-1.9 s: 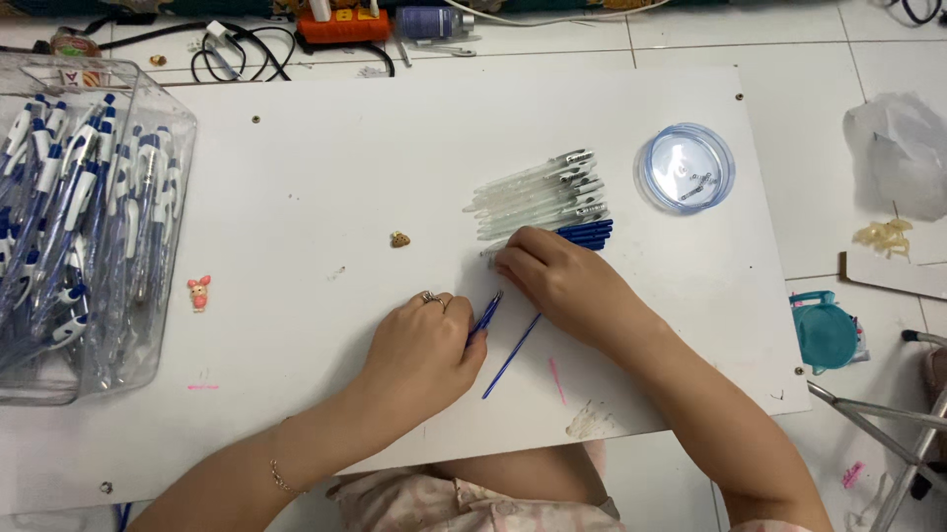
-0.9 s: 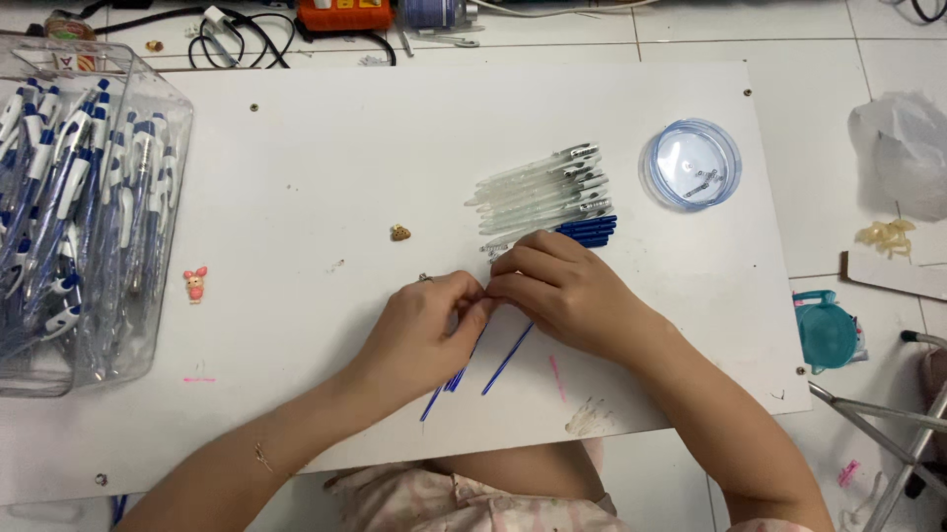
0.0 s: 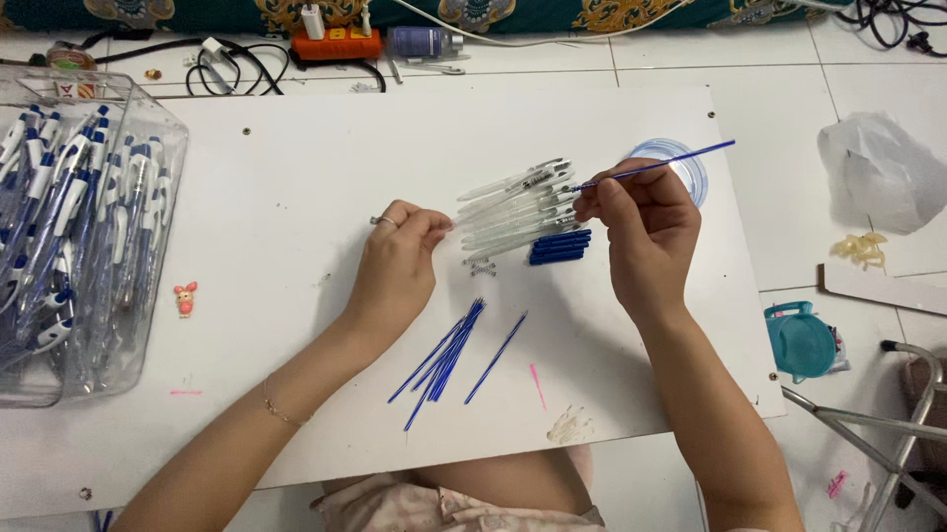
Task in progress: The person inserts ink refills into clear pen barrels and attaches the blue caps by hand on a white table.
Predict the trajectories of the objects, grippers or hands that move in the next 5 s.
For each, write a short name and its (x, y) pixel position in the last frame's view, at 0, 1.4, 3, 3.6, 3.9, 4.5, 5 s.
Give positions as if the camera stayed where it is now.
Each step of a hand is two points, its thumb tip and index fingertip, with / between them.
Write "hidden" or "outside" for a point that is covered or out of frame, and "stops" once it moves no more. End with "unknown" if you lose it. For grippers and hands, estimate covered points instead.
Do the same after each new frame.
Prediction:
clear pen barrel: (506, 198) (483, 215) (480, 228) (482, 240) (475, 240) hidden hidden
blue ink refill: (656, 164) (478, 218) (468, 230) (465, 240) (456, 240) hidden hidden
blue pen cap: (556, 259) (557, 261) (539, 221) (525, 236) (519, 240) hidden hidden
left hand: (437, 233)/(446, 231) (429, 249)/(445, 252) (410, 230)/(434, 244) (411, 237)/(433, 249) (397, 228)/(420, 250) outside (391, 302)/(374, 303)
right hand: (605, 185)/(603, 178) (560, 270)/(552, 262) (580, 213)/(564, 215) (555, 241)/(544, 226) (545, 246)/(538, 234) (510, 258)/(507, 246) (488, 273)/(492, 273)

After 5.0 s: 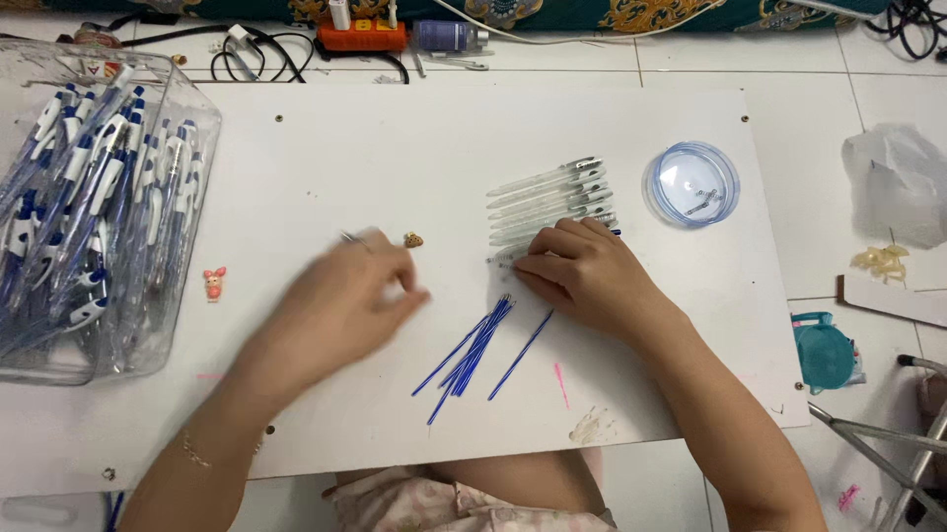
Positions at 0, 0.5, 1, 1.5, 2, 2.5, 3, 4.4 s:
clear pen barrel: hidden hidden hidden hidden (550, 240) (550, 240) (549, 232) (561, 219)
blue ink refill: hidden hidden (486, 316) (484, 324) (522, 272) (649, 180) (639, 180) (692, 157)
small metal spring: (509, 265) (522, 259) (522, 277) (511, 292) hidden hidden hidden hidden
left hand: (423, 293)/(405, 293) (470, 334)/(463, 336) (467, 322)/(459, 330) (476, 317)/(464, 323) (470, 295)/(466, 307) (497, 269)/(502, 250) (505, 254)/(502, 248) (495, 246)/(492, 245)
right hand: (519, 268)/(523, 268) (538, 257)/(539, 259) (533, 268)/(529, 273) (518, 285)/(516, 287) (541, 254)/(537, 260) (605, 207)/(612, 195) (604, 209)/(610, 198) (641, 187)/(645, 179)

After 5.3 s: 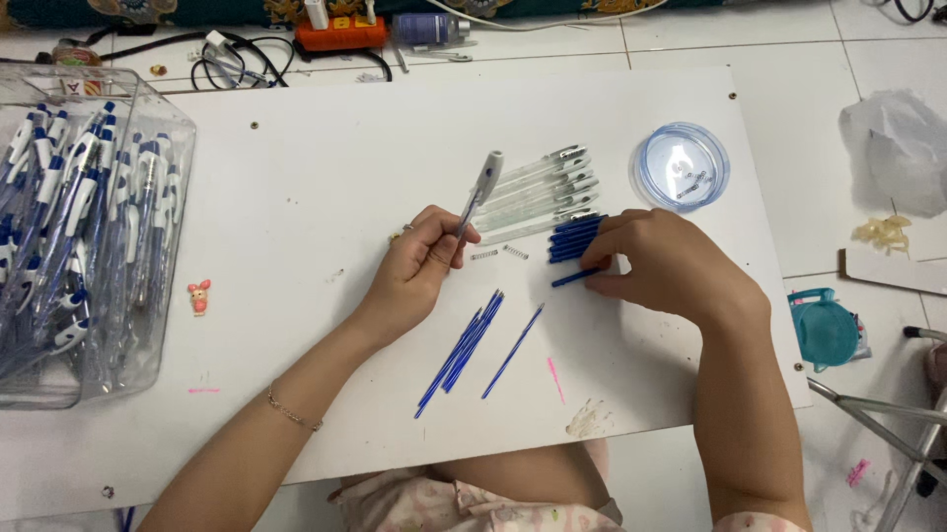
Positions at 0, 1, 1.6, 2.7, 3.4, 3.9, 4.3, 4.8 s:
clear pen barrel: (473, 207) (480, 225) (485, 238) hidden hidden hidden hidden hidden
blue ink refill: (471, 213) (473, 225) (474, 236) hidden hidden hidden hidden hidden
blue ink refill: hidden hidden hidden hidden hidden (479, 336) (480, 331) (518, 363)
blue pen cap: (579, 276) (568, 210) (536, 236) hidden hidden hidden hidden hidden
small metal spring: (515, 253) (515, 253) (515, 253) (515, 253) (519, 280) (507, 304) hidden hidden
left hand: (452, 234)/(475, 247) (428, 235)/(465, 228) (421, 230)/(456, 229) (90, 329)/outside (469, 356)/(473, 335) (474, 347)/(474, 325) (479, 335)/(477, 319) (513, 243)/(517, 247)
right hand: (597, 284)/(585, 266) (602, 194)/(588, 202) (555, 229)/(550, 230) (525, 265)/(516, 246) (533, 283)/(531, 277) (515, 308)/(507, 306) (504, 334)/(500, 332) (537, 317)/(537, 327)

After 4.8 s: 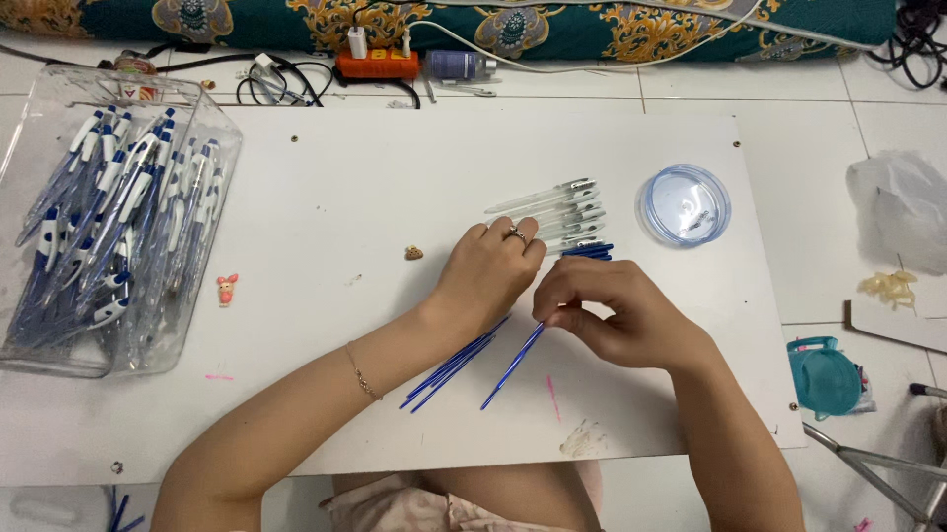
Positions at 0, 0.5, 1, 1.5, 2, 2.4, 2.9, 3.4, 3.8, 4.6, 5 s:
clear pen barrel: (556, 242) (517, 239) (508, 264) (495, 255) (486, 242) (482, 241) (479, 237) (481, 245) (487, 254) hidden hidden
blue ink refill: (518, 359) (696, 206) (621, 230) (493, 255) (483, 240) (479, 240) (473, 236) (477, 242) (479, 250) hidden hidden
blue pen cap: hidden (585, 277) (582, 278) (580, 279) (578, 280) (576, 219) (565, 229) (538, 248) (524, 257) hidden hidden
left hand: (521, 255)/(525, 259) (491, 258)/(488, 256) (481, 271)/(486, 272) (468, 265)/(472, 264) (463, 246)/(467, 247) (461, 244)/(463, 244) (450, 239)/(450, 240) (441, 232)/(447, 241) (440, 232)/(455, 241) (94, 237)/(31, 226) (304, 187)/(283, 172)
right hand: (539, 318)/(538, 327) (637, 229)/(630, 220) (568, 246)/(569, 235) (591, 286)/(581, 279) (587, 295)/(586, 283) (597, 223)/(588, 216) (598, 225)/(585, 224) (567, 243)/(560, 244) (549, 261)/(557, 258) (528, 274)/(526, 276) (502, 286)/(499, 276)

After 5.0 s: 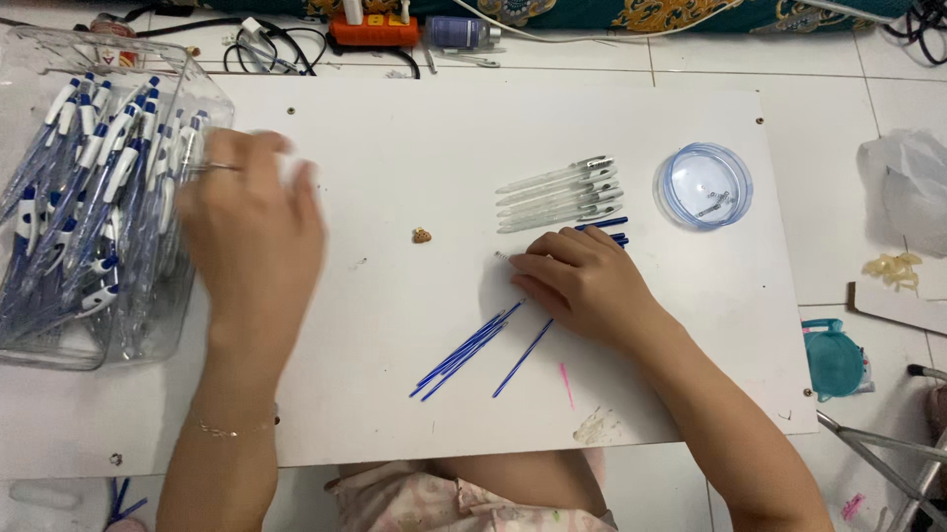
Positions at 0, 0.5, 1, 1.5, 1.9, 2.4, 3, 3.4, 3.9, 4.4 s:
clear pen barrel: (559, 220) (559, 220) (559, 220) (559, 220) (559, 220) (530, 241) (622, 203) (559, 239) (486, 278) (450, 250)
blue ink refill: hidden (484, 334) (489, 336) (491, 334) (494, 304) (494, 291) (510, 302) (513, 325) hidden hidden
small metal spring: (506, 259) (535, 283) (540, 294) (516, 313) (517, 269) (515, 256) (536, 277) hidden hidden hidden
left hand: (308, 169)/(285, 153) (474, 352)/(472, 348) (478, 346)/(479, 348) (486, 341)/(481, 343) (491, 305)/(487, 308) (491, 297)/(488, 299) (506, 306)/(504, 308) (522, 316)/(509, 309) (494, 282)/(509, 266) (453, 252)/(477, 248)
right hand: (517, 275)/(514, 264) (548, 279)/(542, 275) (550, 290)/(546, 286) (516, 314)/(521, 311) (563, 234)/(562, 229) (536, 240)/(534, 236) (627, 209)/(614, 200) (557, 238)/(545, 242) (596, 304)/(586, 287) (625, 297)/(619, 284)

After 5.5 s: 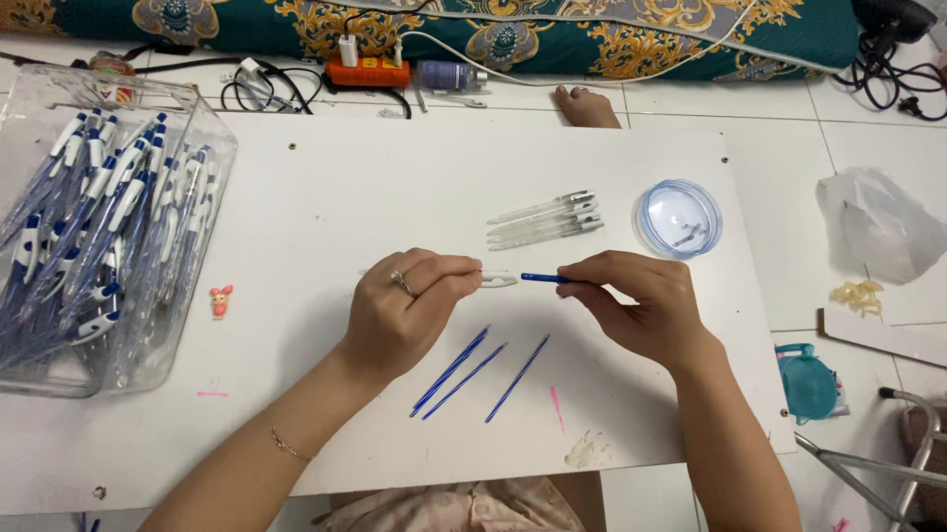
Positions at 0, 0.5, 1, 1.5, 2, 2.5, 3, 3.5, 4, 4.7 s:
clear pen barrel: (451, 281) (441, 284) (444, 299) (261, 174) outside hidden hidden hidden hidden hidden
blue pen cap: (547, 278) (529, 292) (502, 309) (312, 151) hidden hidden hidden hidden hidden hidden
blue pen cap: hidden hidden hidden hidden hidden (582, 291) (562, 290) (573, 293) stops
left hand: (470, 275)/(475, 282) (483, 289)/(484, 297) (483, 308)/(473, 317) (240, 171)/(275, 162) (68, 201)/(50, 164) (465, 361)/(446, 345) (461, 331)/(450, 338) (465, 336)/(448, 326) (450, 343)/(441, 344) (456, 341)/(444, 338)
right hand: (570, 282)/(561, 276) (544, 292)/(540, 292) (530, 315)/(527, 305) (529, 307)/(538, 282) (526, 300)/(518, 295) (608, 299)/(588, 275) (575, 291)/(570, 284) (655, 228)/(649, 217) (671, 241)/(675, 233) (707, 252)/(686, 224)

